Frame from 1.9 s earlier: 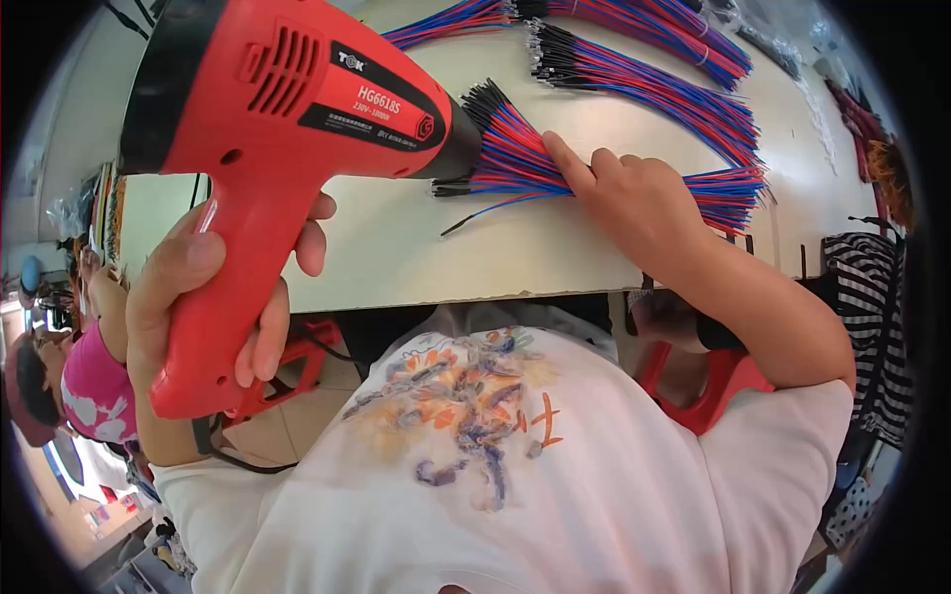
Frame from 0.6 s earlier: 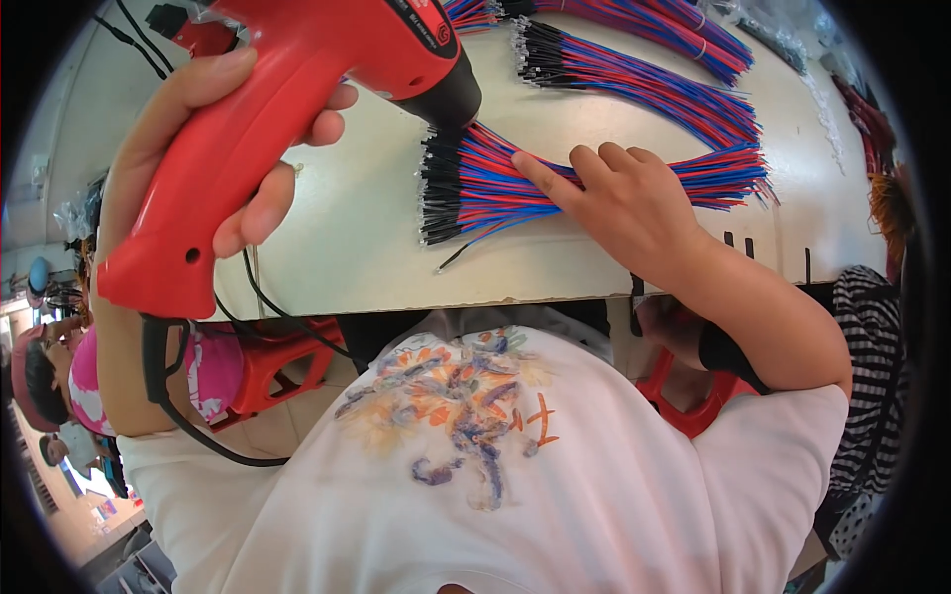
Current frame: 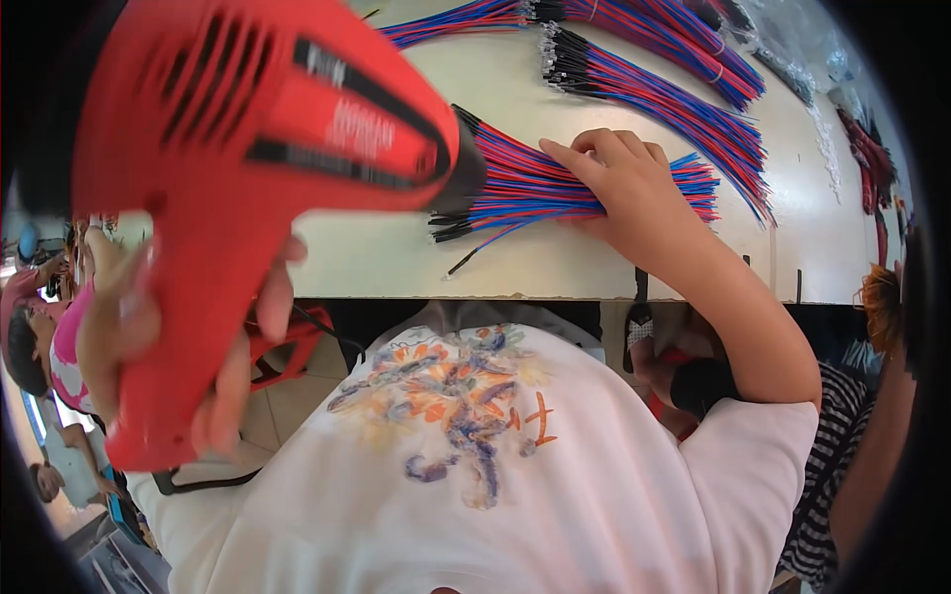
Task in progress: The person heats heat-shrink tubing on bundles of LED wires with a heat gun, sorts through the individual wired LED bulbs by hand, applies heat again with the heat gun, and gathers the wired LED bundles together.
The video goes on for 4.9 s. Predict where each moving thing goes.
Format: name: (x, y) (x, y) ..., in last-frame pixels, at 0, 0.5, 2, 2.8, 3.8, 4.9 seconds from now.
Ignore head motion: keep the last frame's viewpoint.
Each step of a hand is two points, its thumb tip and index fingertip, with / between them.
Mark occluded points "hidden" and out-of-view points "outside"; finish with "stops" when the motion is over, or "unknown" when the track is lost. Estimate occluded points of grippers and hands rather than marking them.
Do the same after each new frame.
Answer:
red heat gun: (238, 163) (218, 196) (222, 345) (235, 310) (140, 214) (193, 133)
bundle of red and blue LED wires: (565, 186) (556, 206) (559, 231) (573, 254) outside (401, 23)
thick bundle of red and blue LED wires: (666, 101) (666, 101) (666, 101) (666, 101) (666, 101) (664, 124)
left hand: (339, 91)/(426, 148) (168, 302)/(279, 247) (176, 430)/(269, 375) (212, 401)/(289, 322) (159, 269)/(118, 236) (205, 181)/(165, 152)
right hand: (588, 217)/(553, 148) (554, 247)/(524, 212) (619, 306)/(598, 211) (596, 294)/(571, 284) (465, 15)/outside (635, 141)/(641, 112)

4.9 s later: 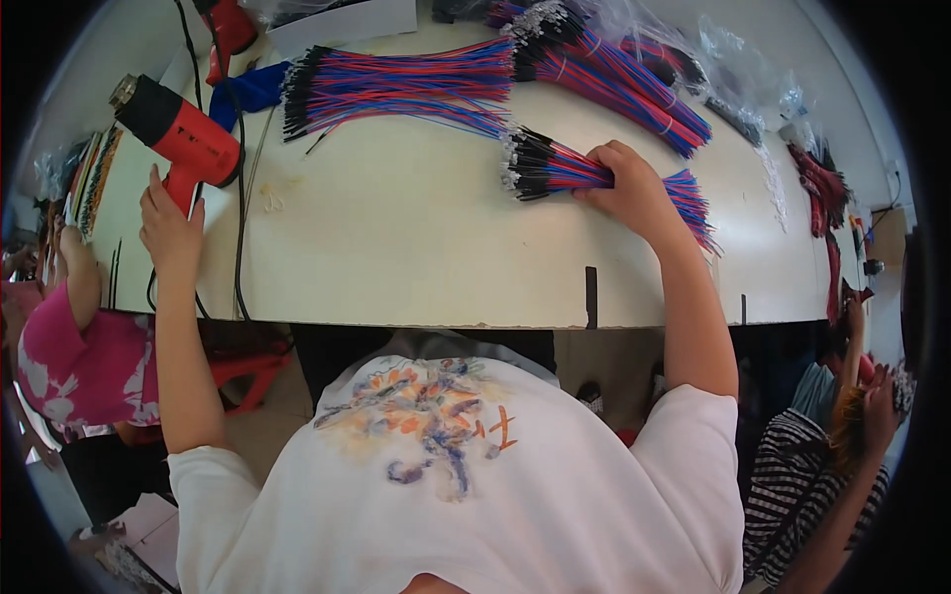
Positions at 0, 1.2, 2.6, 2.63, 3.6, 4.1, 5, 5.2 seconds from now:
thick bundle of red and blue LED wires: (612, 175) (629, 173) (629, 101) (620, 94) (509, 168) (467, 105) (413, 133) (421, 133)
thin bundle of red and blue LED wires: hidden hidden (625, 186) (626, 182) (613, 169) stops
left hand: (189, 199)/(157, 163) (566, 175)/(579, 134) (549, 125)/(532, 121) (539, 123)/(520, 121) (457, 230)/(450, 219) (455, 205)/(453, 198) (475, 211)/(475, 188) (471, 213)/(474, 198)
right hand: (586, 190)/(593, 164) (589, 182)/(590, 148) (565, 182)/(570, 160) (566, 178)/(572, 156) (710, 70)/(688, 50) (642, 96)/(602, 74) (385, 150)/(398, 109) (416, 174)/(409, 94)

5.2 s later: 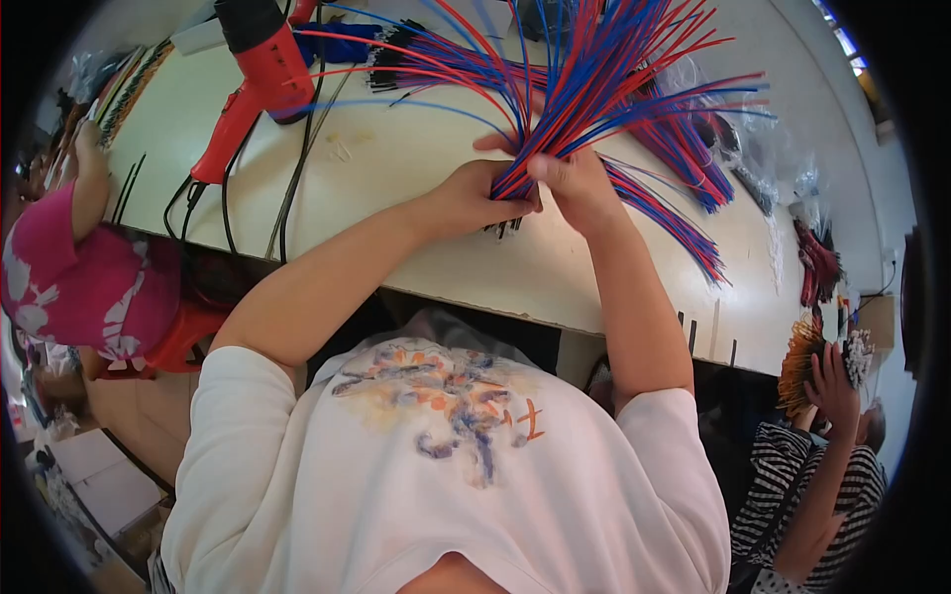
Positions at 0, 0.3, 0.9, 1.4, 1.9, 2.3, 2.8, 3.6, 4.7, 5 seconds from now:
thick bundle of red and blue LED wires: (562, 126) (545, 134) (541, 132) (539, 271) (551, 261) (530, 256) (532, 258) (538, 270) (535, 252) (537, 245)
left hand: (534, 212)/(537, 200) (534, 226)/(543, 217) (535, 216)/(541, 205) (482, 278)/(479, 262) (454, 177)/(494, 90) (470, 85)/(561, 71) (537, 147)/(552, 171) (549, 222)/(584, 157) (479, 202)/(572, 153) (388, 138)/(520, 94)
right hand: (535, 159)/(517, 90) (502, 217)/(479, 130) (506, 162)/(504, 170) (504, 332)/(502, 273) (506, 273)/(516, 285) (481, 256)/(493, 262) (478, 263)/(488, 265) (480, 260)/(480, 252) (477, 260)/(484, 243) (485, 244)/(474, 222)

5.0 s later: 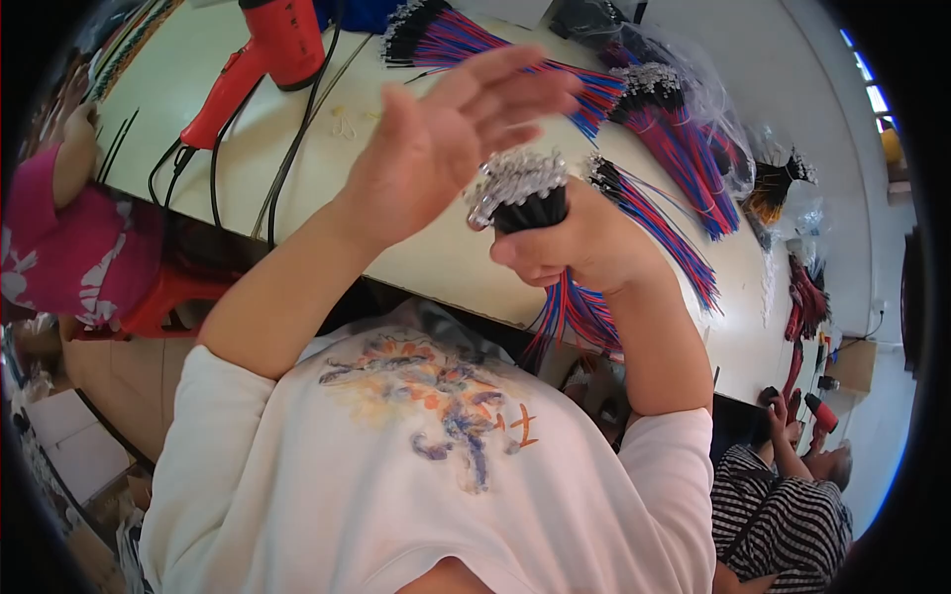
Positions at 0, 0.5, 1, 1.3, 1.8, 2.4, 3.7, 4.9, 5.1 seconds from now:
thick bundle of red and blue LED wires: (553, 264) (550, 270) (552, 273) (542, 256) (542, 276) (542, 260) (586, 280) (588, 296) (587, 297)
left hand: (420, 134)/(559, 98) (477, 158)/(519, 146) (471, 161)/(456, 153) (479, 166)/(455, 155) (552, 240)/(598, 157) (558, 208)/(581, 184) (522, 259)/(529, 263) (533, 289)/(536, 277) (527, 284)/(529, 261)
right hand: (499, 257)/(487, 229) (487, 286)/(478, 251) (503, 276)/(480, 246) (494, 238)/(479, 212) (477, 263)/(476, 248) (490, 258)/(484, 249) (584, 312)/(573, 312) (573, 330)/(569, 332) (582, 322)/(573, 332)

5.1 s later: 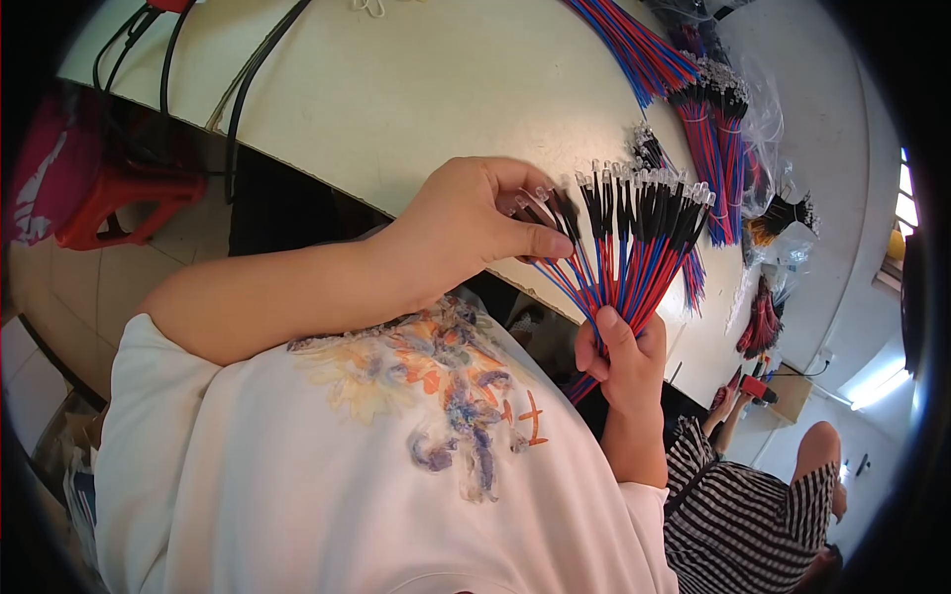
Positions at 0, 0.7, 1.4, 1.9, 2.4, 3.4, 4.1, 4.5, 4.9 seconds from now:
thick bundle of red and blue LED wires: (621, 282) (616, 282) (612, 290) (605, 290) (604, 292) (592, 294) (593, 286) (592, 285) (583, 294)
left hand: (566, 253)/(568, 223) (565, 251)/(567, 229) (578, 240)/(573, 192) (564, 252)/(568, 233) (558, 265)/(561, 248) (567, 270)/(569, 244) (572, 241)/(562, 223) (565, 248)/(555, 235) (580, 262)/(561, 239)
right hand: (603, 305)/(587, 311) (589, 311)/(580, 306) (584, 320)/(577, 315) (589, 313)/(572, 318) (591, 314)/(570, 291) (571, 321)/(559, 296) (571, 315)/(559, 291) (577, 315)/(566, 288) (564, 319)/(555, 295)

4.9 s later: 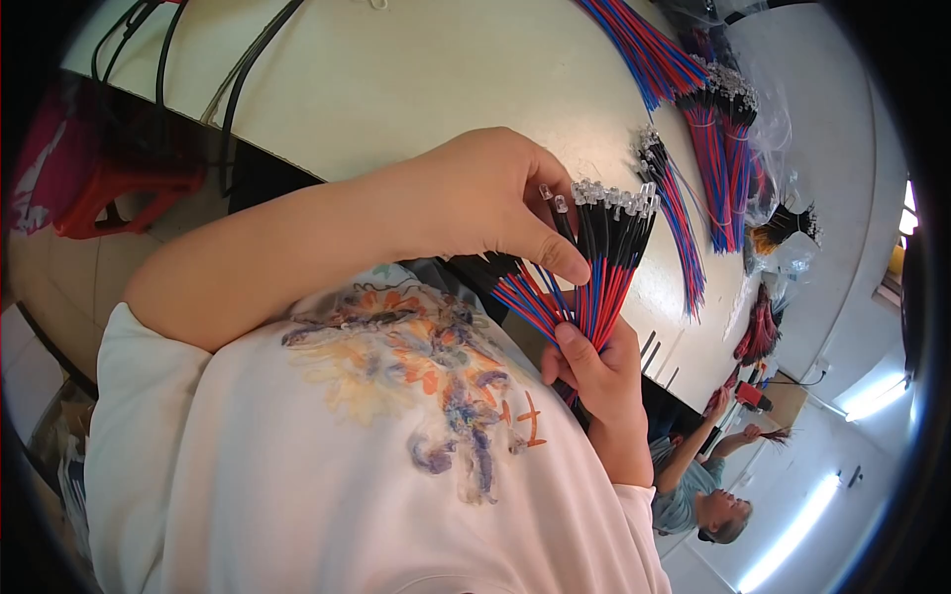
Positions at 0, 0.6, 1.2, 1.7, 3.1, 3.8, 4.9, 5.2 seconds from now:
left hand: (581, 265)/(562, 240) (563, 241)/(560, 225) (563, 265)/(564, 244) (586, 241)/(562, 224) (557, 249)/(565, 230) (564, 243)/(557, 231) (567, 268)/(560, 249) (565, 249)/(556, 234)
right hand: (562, 322)/(554, 296) (590, 307)/(558, 283) (593, 309)/(557, 300) (581, 308)/(558, 292) (590, 304)/(554, 290) (578, 309)/(555, 292) stops

